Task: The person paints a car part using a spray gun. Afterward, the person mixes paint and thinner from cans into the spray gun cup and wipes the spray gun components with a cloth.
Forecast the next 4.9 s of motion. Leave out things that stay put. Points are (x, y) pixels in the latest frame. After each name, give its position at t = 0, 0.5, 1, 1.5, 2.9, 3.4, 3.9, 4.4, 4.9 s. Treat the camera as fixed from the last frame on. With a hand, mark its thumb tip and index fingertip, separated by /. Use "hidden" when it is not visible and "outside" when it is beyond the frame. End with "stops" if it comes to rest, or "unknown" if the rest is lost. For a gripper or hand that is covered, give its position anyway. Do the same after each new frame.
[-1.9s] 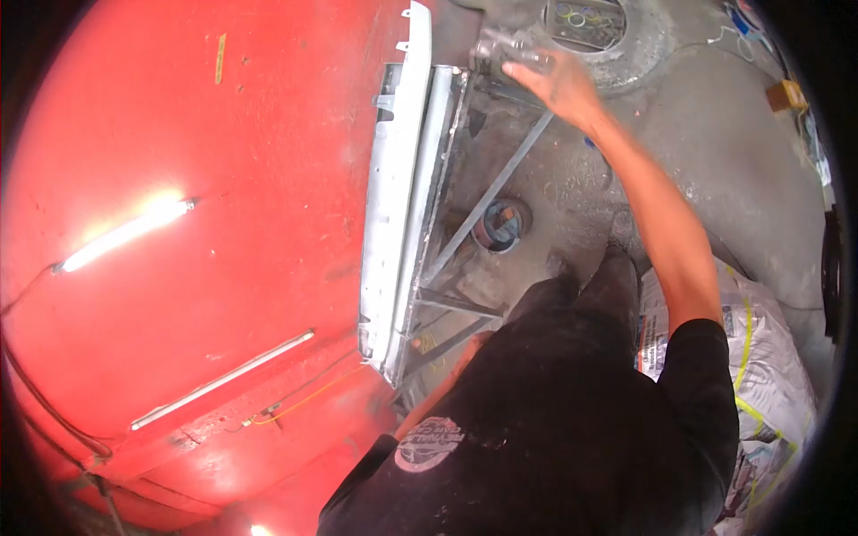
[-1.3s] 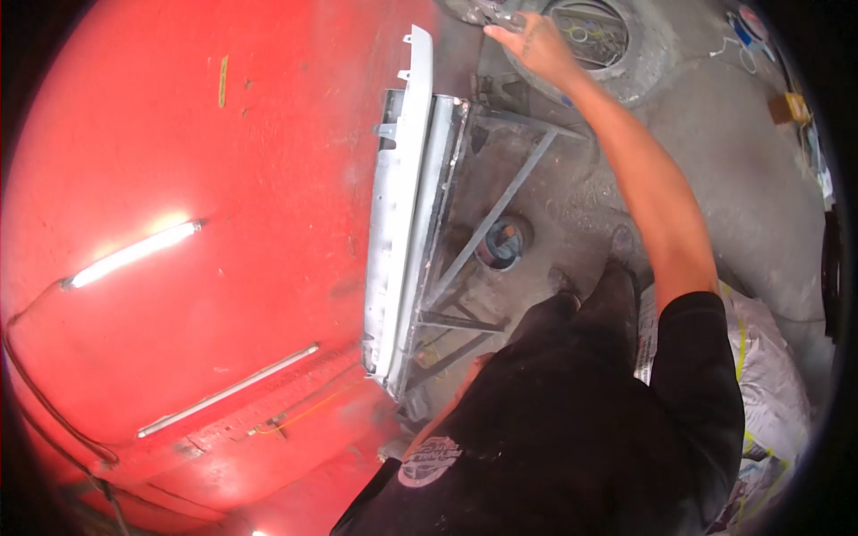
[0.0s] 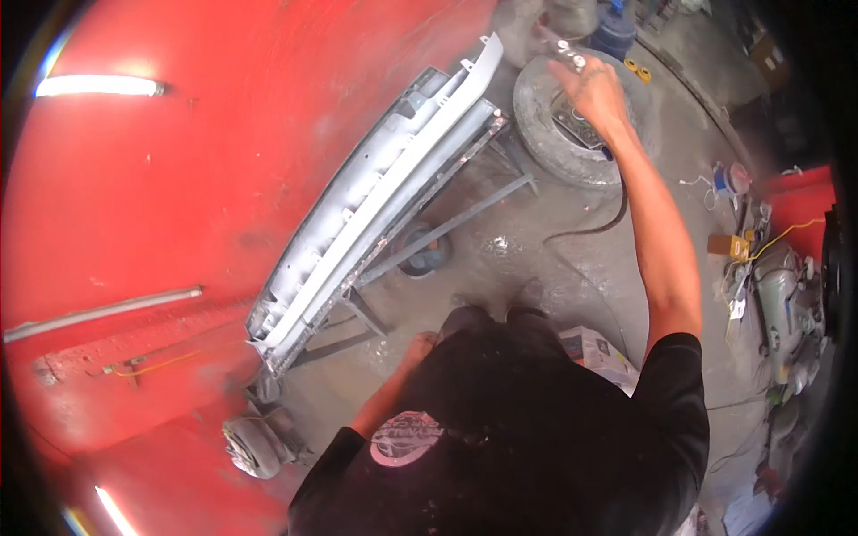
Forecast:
metal spray gun with paint cup: (560, 43) (381, 206) (439, 121) (324, 232) (339, 334) (422, 264) (300, 369) (317, 325) (256, 381)
round white spray cup lid: hidden (342, 151) (425, 61) (279, 195) (315, 306) (453, 238) (287, 343) (303, 302) (235, 364)
left hand: (439, 342)/(440, 340) (439, 328)/(441, 331) (438, 332)/(442, 332) (435, 336)/(437, 339) (422, 355)/(425, 356) (401, 355)/(406, 354) (369, 373)/(370, 374) (382, 377)/(385, 374) (371, 389)/(375, 384)
right hand: (549, 65)/(571, 66) (395, 244)/(409, 218) (439, 158)/(462, 144) (342, 261)/(355, 238) (354, 344)/(352, 328) (411, 287)/(424, 285) (307, 379)/(306, 369) (321, 345)/(331, 338) (270, 392)/(270, 380)

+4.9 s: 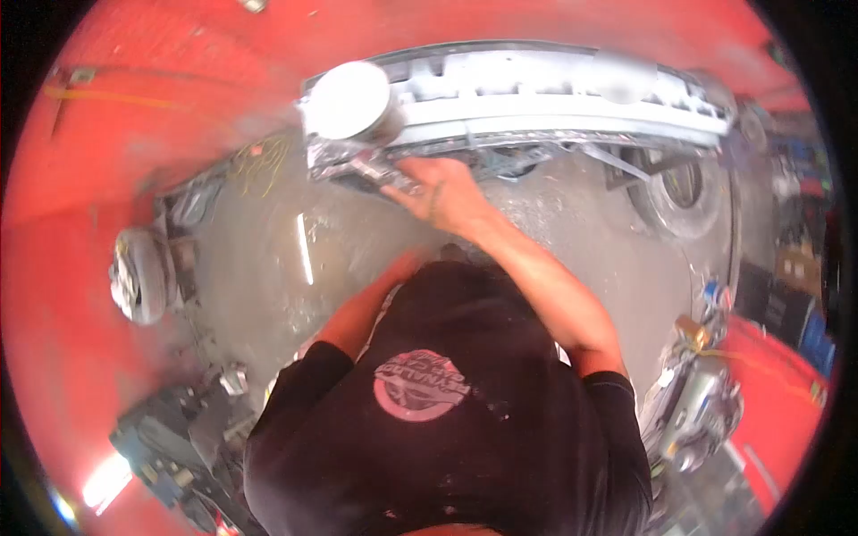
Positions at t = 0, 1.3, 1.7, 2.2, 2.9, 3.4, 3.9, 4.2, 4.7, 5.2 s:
metal spray gun with paint cup: (367, 155) (328, 107) (419, 120) (743, 165) (771, 166) (769, 174) (773, 159) (763, 175) (785, 238) (751, 394)
round white spray cup lid: (347, 99) (288, 50) (382, 59) (773, 139) (784, 149) (789, 154) (788, 147) (779, 158) (799, 228) (751, 420)
left hand: (424, 263)/(427, 260) (421, 262)/(423, 258) (427, 273)/(432, 273) (446, 247)/(447, 249) (511, 253)/(508, 255) (530, 251)/(524, 254) (563, 218)/(556, 221) (576, 203)/(568, 206) (612, 205)/(604, 204) (661, 232)/(654, 227)
right hand: (393, 190)/(401, 170) (338, 141)/(357, 123) (430, 161)/(448, 145) (729, 178)/(733, 175) (766, 173)/(765, 179) (768, 184)/(762, 194) (769, 158)/(766, 165) (764, 186)/(759, 185) (778, 246)/(782, 245) (746, 386)/(742, 386)

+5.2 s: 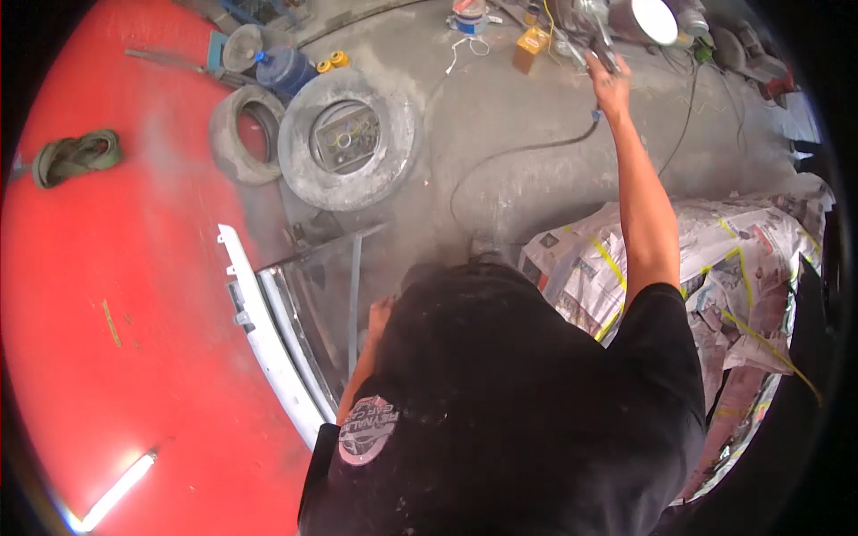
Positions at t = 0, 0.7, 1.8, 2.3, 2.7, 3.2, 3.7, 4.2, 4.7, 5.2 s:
metal spray gun with paint cup: (598, 27) (604, 82) (584, 67) (567, 62) (567, 59) (563, 61) (563, 64) (561, 63) (556, 67) (551, 69)
round white spray cup lid: (653, 19) (619, 86) (593, 61) (579, 60) (584, 56) (582, 58) (584, 61) (574, 59) (562, 59) (555, 43)
gold rectangular thinner can: (531, 48) (531, 48) (531, 48) (531, 48) (534, 42) (531, 36) (520, 19) (515, 17) (521, 13) (521, 13)
left hand: (393, 302)/(393, 304) (378, 168)/(378, 172) (523, 63)/(525, 64) (543, 42)/(536, 24) (533, 50)/(539, 34) (529, 45)/(536, 28) (515, 28)/(521, 11) (507, 22)/(516, 9) (539, 38)/(550, 27) (548, 49)/(561, 39)
right hand: (586, 55)/(588, 57) (599, 96)/(603, 88) (585, 71)/(588, 69) (570, 67)/(574, 67) (566, 64)/(570, 63) (560, 63)/(568, 65) (562, 68)/(567, 69) (560, 68)/(562, 66) (559, 74)/(561, 67) (555, 77)/(556, 68)

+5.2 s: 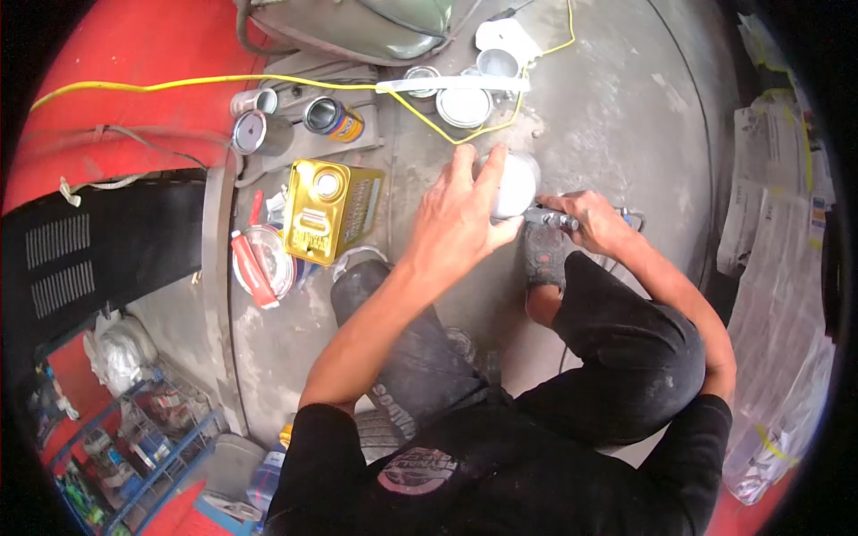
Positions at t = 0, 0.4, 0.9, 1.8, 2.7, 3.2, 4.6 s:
metal spray gun with paint cup: (534, 212) (525, 213) (519, 202) (538, 177) (576, 152) (578, 150) (561, 66)
round white spray cup lid: (507, 184) (491, 193) (425, 189) (352, 202) (460, 203) stops
left hand: (513, 222)/(500, 149) (497, 229)/(482, 153) (432, 200)/(415, 174) (372, 223)/(330, 176) (468, 92)/(473, 76) (463, 100)/(468, 91) (502, 90)/(485, 34)
right hand: (564, 226)/(540, 200) (567, 226)/(533, 200) (553, 218)/(532, 198) (562, 202)/(551, 181) (589, 184)/(583, 160) (589, 180)/(586, 158) (586, 96)/(580, 97)

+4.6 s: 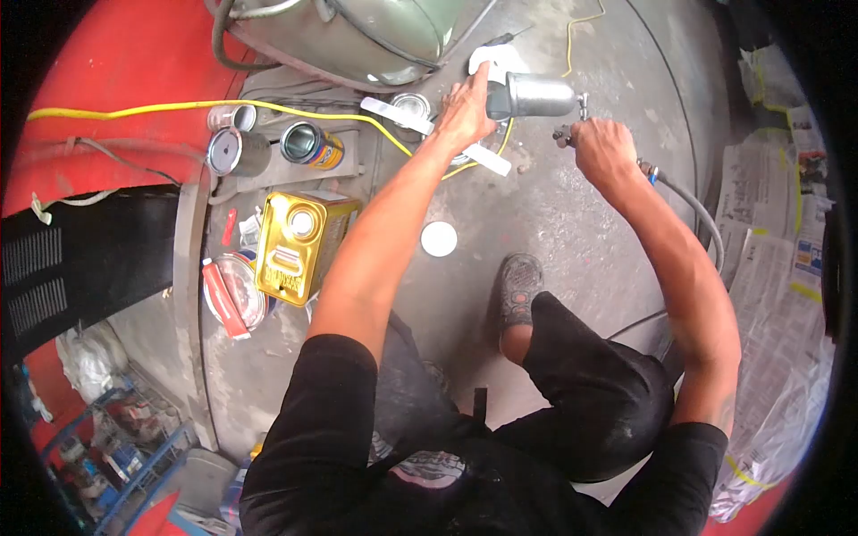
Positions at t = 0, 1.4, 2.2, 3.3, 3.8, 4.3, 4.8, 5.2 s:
metal spray gun with paint cup: (560, 107) (527, 75) (526, 73) (571, 160) (533, 197) (537, 183) stops
flat paint mixing stick: (436, 133) (436, 133) (436, 133) (436, 133) (436, 133) (436, 133) (436, 133) (429, 175)
left hand: (494, 126)/(484, 64) (474, 112)/(460, 73) (416, 125)/(420, 99) (409, 228)/(401, 206) (399, 233)/(391, 214) (422, 215)/(408, 192) (420, 207)/(407, 186) (425, 243)/(412, 220)
right hand: (583, 142)/(576, 142) (564, 110)/(563, 109) (558, 111)/(554, 108) (590, 194)/(586, 174) (561, 221)/(554, 206) (571, 206)/(567, 196) (493, 184)/(488, 180) (475, 184)/(475, 186)

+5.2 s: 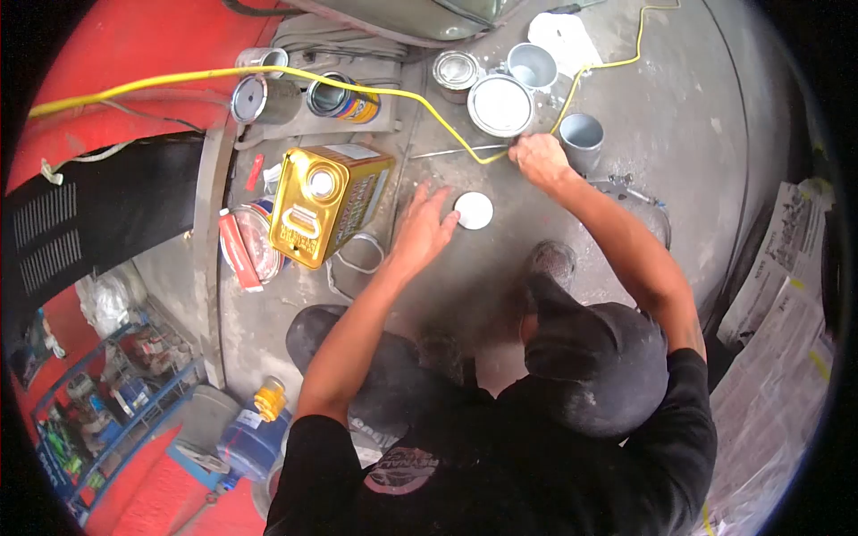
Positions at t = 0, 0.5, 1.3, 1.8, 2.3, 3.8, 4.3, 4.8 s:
flat paint mixing stick: (466, 150) (476, 93) (490, 104) stops
white cloth: (563, 40) (563, 40) (582, 25) (434, 208) (430, 205) (470, 220) stops
left hand: (456, 216)/(445, 189) (467, 233)/(460, 210) (360, 182)/(402, 167) (375, 182)/(428, 160) (395, 218)/(420, 189) (447, 293)/(465, 276) (440, 286)/(458, 270) (446, 263)/(451, 233)
right hand: (521, 159)/(520, 161) (541, 129)/(549, 125) (594, 30)/(587, 18) (454, 230)/(435, 203) (439, 192)/(432, 194) (484, 202)/(472, 194) (479, 212)/(469, 208) (492, 197)/(494, 172)

